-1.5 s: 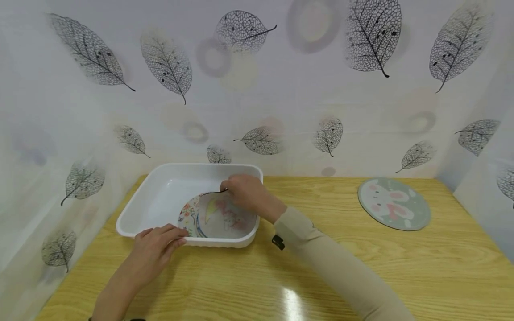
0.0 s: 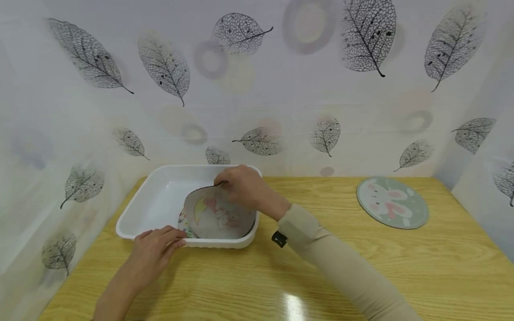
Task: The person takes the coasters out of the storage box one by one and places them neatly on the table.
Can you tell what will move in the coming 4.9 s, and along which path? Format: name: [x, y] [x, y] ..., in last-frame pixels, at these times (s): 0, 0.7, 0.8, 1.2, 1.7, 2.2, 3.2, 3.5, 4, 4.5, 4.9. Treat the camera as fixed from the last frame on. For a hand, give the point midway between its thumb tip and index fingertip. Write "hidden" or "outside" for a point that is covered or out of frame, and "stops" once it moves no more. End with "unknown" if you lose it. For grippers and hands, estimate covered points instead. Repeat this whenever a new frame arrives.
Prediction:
pale pink cartoon coaster: [219, 212] [222, 202] [222, 201] [226, 199] [228, 190] [235, 183] [249, 177] [256, 176] [270, 173] [280, 174] [287, 173]
right hand: [217, 185] [229, 176] [232, 175] [236, 173] [244, 166] [252, 163] [267, 158] [275, 157] [291, 157] [301, 157] [307, 158]

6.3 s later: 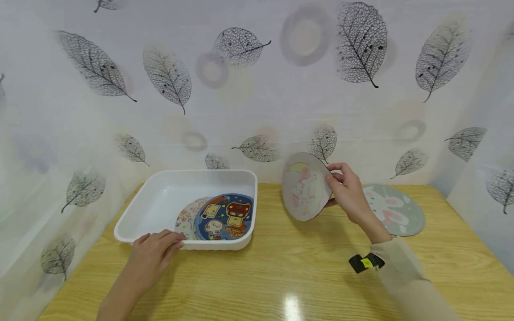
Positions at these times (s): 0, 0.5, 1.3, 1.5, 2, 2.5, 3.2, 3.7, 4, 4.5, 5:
pale pink cartoon coaster: [306, 186] [313, 189] [320, 194] [320, 195] [320, 202] [320, 203] [320, 206] stops
right hand: [326, 171] [332, 173] [341, 178] [341, 180] [342, 186] [343, 189] [344, 194] [347, 198] [350, 201] stops

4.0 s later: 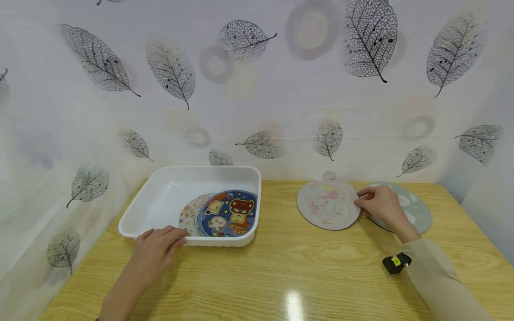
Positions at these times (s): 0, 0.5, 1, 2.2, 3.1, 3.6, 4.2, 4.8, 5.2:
right hand: [356, 200] [357, 202] [357, 203] [357, 206] [350, 211] [339, 214] [332, 216] [328, 217] [326, 218]

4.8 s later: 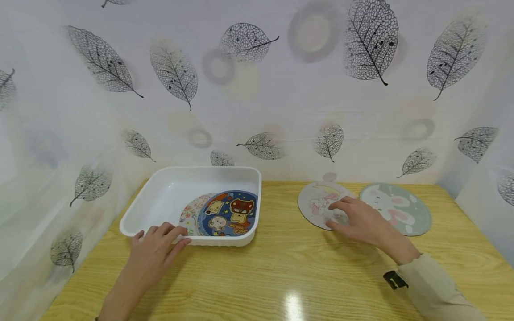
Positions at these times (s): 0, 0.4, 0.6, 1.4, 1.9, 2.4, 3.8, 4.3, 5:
white plastic storage box: [193, 205] [187, 205] [185, 205] [179, 204] stops
left hand: [187, 239] [181, 239] [179, 238] [172, 237] stops
right hand: [328, 217] [327, 218] [326, 220] [318, 219] [308, 218] [297, 217] [272, 215] [260, 215] [246, 212]

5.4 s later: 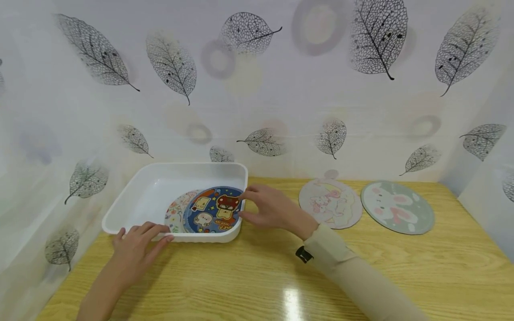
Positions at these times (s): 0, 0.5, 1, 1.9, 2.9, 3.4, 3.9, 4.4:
right hand: [239, 209] [228, 210] [218, 208] [213, 195] [216, 196] [217, 198] [220, 191] [221, 187]

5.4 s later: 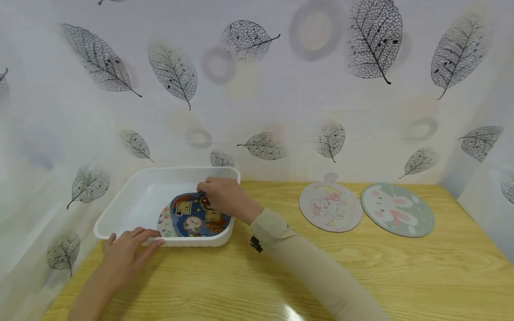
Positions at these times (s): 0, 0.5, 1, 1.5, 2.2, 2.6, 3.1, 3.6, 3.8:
dark blue cartoon coaster: [200, 215] [196, 215] [193, 212] [192, 211] [192, 202] [198, 198] [203, 193] [211, 189] [213, 187]
right hand: [201, 197] [196, 194] [196, 186] [196, 185] [195, 181] [203, 177] [217, 171] [228, 168] [232, 166]

